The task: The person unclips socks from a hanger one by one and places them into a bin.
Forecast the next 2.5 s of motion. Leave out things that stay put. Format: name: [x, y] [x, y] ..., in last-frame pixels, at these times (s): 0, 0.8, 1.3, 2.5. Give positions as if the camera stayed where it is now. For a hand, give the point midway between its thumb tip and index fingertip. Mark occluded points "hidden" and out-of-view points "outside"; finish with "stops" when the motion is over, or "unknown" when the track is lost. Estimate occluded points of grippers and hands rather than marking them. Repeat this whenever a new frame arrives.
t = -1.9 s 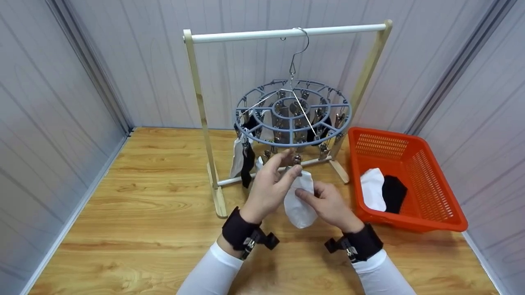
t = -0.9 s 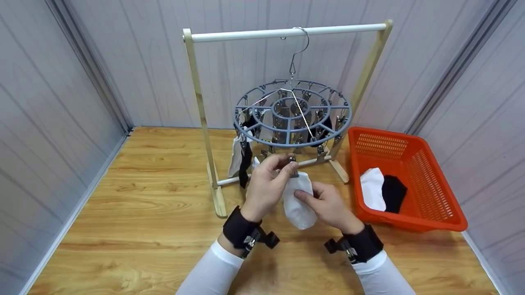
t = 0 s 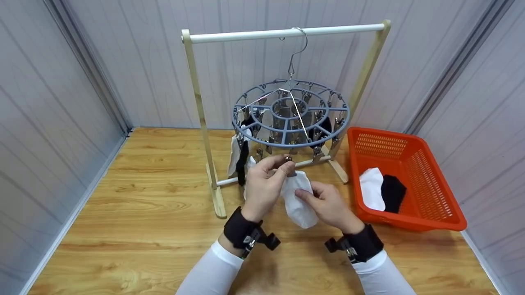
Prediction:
white sock: [299, 199] [303, 197] [311, 193] [346, 183]
left hand: [290, 159] [289, 159] [289, 159] [278, 149]
right hand: [293, 191] [296, 189] [308, 186] [343, 174]

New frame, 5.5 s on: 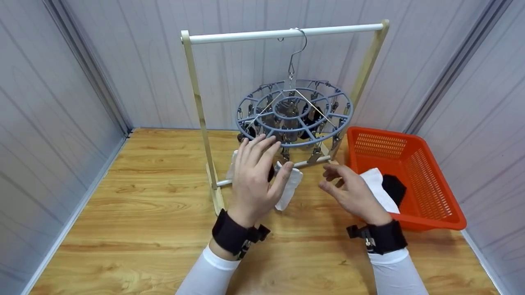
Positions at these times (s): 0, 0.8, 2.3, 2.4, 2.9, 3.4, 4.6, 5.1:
white sock: [290, 185] [300, 184] [301, 199] [300, 200] [300, 200] [300, 199] [325, 194] [339, 190]
left hand: [283, 150] [291, 155] [292, 156] [292, 155] [293, 160] [292, 160] [289, 158] [290, 156]
right hand: [318, 173] [300, 178] [294, 189] [294, 190] [295, 192] [296, 192] [321, 185] [334, 178]

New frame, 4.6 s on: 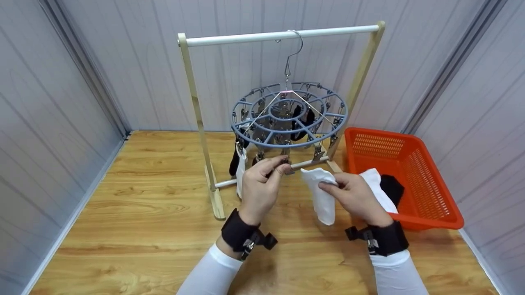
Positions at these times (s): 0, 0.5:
white sock: [322, 195] [336, 190]
right hand: [319, 186] [331, 178]

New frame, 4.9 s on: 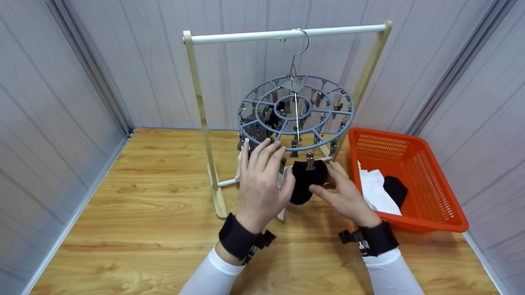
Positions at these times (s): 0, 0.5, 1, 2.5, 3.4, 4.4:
black sock: [307, 180] [311, 187] [310, 192] [308, 196] [307, 196] [314, 196]
left hand: [285, 156] [288, 157] [289, 158] [302, 154] [302, 158] [300, 159]
right hand: [310, 176] [305, 180] [302, 188] [298, 194] [300, 194] [308, 194]

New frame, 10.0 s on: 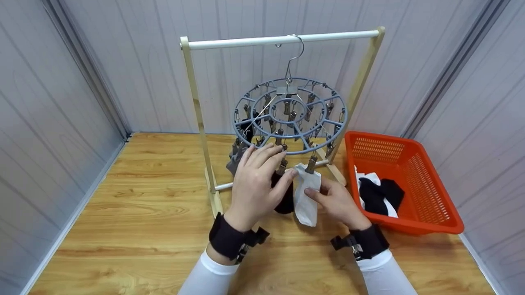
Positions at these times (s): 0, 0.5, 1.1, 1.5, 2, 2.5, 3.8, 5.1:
white sock: [306, 195] [309, 196] [308, 200] [305, 203] [303, 205] [301, 204] [302, 207] [318, 202]
left hand: [288, 160] [288, 159] [301, 170] [300, 166] [298, 162] stops
right hand: [303, 187] [306, 190] [303, 193] [300, 195] [298, 197] [297, 199] [296, 201] [314, 198]

